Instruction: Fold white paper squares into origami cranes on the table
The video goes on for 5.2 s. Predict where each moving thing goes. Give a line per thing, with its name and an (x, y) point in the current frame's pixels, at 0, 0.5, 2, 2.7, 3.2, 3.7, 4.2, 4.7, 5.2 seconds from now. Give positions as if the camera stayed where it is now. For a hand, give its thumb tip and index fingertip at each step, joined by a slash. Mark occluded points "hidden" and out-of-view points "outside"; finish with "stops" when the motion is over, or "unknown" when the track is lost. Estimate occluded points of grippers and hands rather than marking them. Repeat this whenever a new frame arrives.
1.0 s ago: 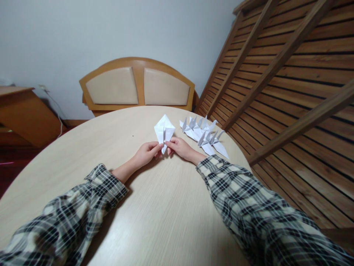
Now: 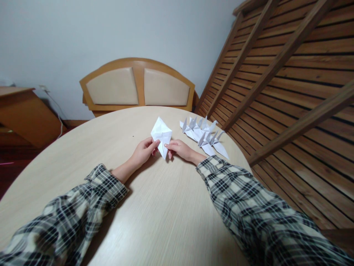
partly folded white paper: (161, 136) (163, 137) (162, 139) (159, 140) (158, 142) (160, 140) (161, 141) (164, 143) (164, 142)
left hand: (160, 142)/(157, 149) (162, 144)/(160, 150) (157, 139)/(155, 152) (155, 138)/(155, 148) (151, 136)/(152, 143) (162, 141)/(157, 134) (164, 144)/(149, 126) (160, 142)/(157, 129) (159, 143)/(158, 131)
right hand: (163, 146)/(167, 153) (165, 141)/(169, 150) (166, 138)/(170, 149) (169, 134)/(166, 136) (166, 141)/(166, 141) (167, 143)/(163, 141) (167, 142)/(163, 140) (170, 140)/(165, 137) (170, 140)/(166, 137)

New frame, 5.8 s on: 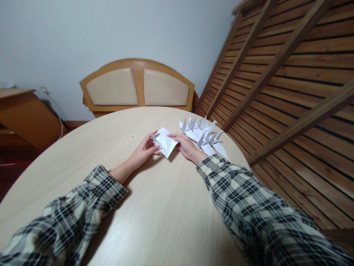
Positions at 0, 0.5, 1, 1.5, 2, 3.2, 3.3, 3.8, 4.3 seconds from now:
partly folded white paper: (165, 142) (163, 142) (163, 143) (161, 142) (159, 141) (158, 144) (158, 144) (159, 143) (162, 141)
left hand: (161, 146)/(160, 132) (157, 147)/(155, 138) (156, 145)/(158, 140) (154, 144)/(158, 138) (153, 140)/(156, 138) (151, 141)/(153, 140) (151, 141)/(153, 140) (145, 132)/(153, 140) (148, 133)/(158, 139)
right hand: (172, 139)/(169, 136) (171, 139)/(168, 136) (171, 141)/(167, 134) (171, 134)/(165, 132) (164, 142)/(162, 133) (167, 143)/(161, 140) (166, 143)/(161, 141) (167, 137)/(167, 142) (169, 136)/(167, 141)

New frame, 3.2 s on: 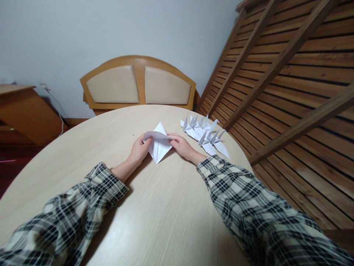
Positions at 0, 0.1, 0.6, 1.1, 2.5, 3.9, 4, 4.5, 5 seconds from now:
partly folded white paper: (159, 143) (159, 143) (160, 141) (163, 140) (163, 142) (163, 149) (163, 150) (164, 153) (161, 147)
left hand: (152, 139)/(154, 138) (153, 139)/(154, 138) (146, 130)/(154, 139) (149, 131)/(159, 138) (158, 138)/(159, 142) (161, 143)/(162, 147) (161, 145)/(162, 149) (163, 146)/(161, 153) (159, 142)/(161, 145)
right hand: (168, 141)/(163, 139) (167, 141)/(162, 139) (168, 135)/(168, 140) (170, 134)/(169, 140) (165, 137)/(163, 140) (171, 131)/(166, 135) (173, 130)/(167, 134) (172, 136)/(168, 136) (171, 134)/(167, 135)

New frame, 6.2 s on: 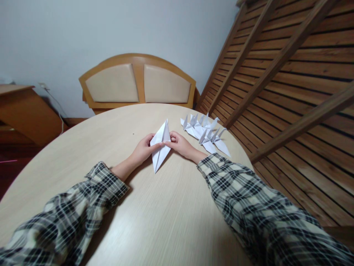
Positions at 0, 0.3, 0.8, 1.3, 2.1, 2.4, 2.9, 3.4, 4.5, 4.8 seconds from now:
partly folded white paper: (161, 146) (161, 147) (162, 149) (162, 152) (162, 152) (157, 144) (158, 143) (160, 145) (131, 143) (133, 142)
left hand: (165, 143)/(162, 140) (164, 145)/(161, 140) (164, 149)/(163, 137) (165, 151)/(165, 138) (166, 149)/(165, 137) (160, 141)/(155, 130) (159, 141)/(157, 135) (159, 138)/(161, 140) (148, 135)/(143, 138) (150, 134)/(144, 139)
right hand: (163, 144)/(164, 138) (163, 144)/(163, 140) (163, 144)/(162, 140) (165, 139)/(166, 139) (176, 127)/(172, 129) (167, 132)/(165, 134) (164, 143)/(161, 140) (164, 140)/(167, 146) (171, 129)/(164, 140) (171, 129)/(163, 141)

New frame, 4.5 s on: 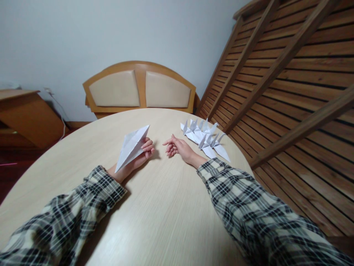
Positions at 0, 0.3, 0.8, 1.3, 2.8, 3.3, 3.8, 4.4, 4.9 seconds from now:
partly folded white paper: (132, 147) (133, 147) (148, 147) (162, 146) (161, 143) (163, 138) (166, 144) stops
left hand: (148, 139)/(143, 143) (150, 138)/(144, 144) (152, 140)/(150, 143) (151, 140)/(152, 130) (162, 149)/(158, 135) (156, 146)/(156, 132) (157, 146)/(155, 138) (148, 143)/(148, 138) (151, 143)/(153, 141)
right hand: (171, 134)/(163, 145) (171, 134)/(163, 145) (169, 136)/(164, 144) (165, 141)/(168, 146) (167, 140)/(169, 144) (174, 133)/(172, 137) (174, 137)/(175, 137) (178, 134)/(175, 137) (177, 136)/(174, 139)

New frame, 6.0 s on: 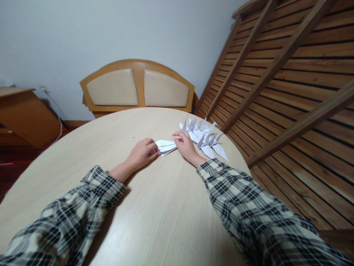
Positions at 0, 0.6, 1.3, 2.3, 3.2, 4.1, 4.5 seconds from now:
right hand: (175, 138)/(173, 137) (166, 149)/(167, 149) (168, 150)/(165, 151) (171, 149)/(168, 153) (173, 146)/(165, 146) (172, 147)/(166, 150) (170, 151)/(164, 155)

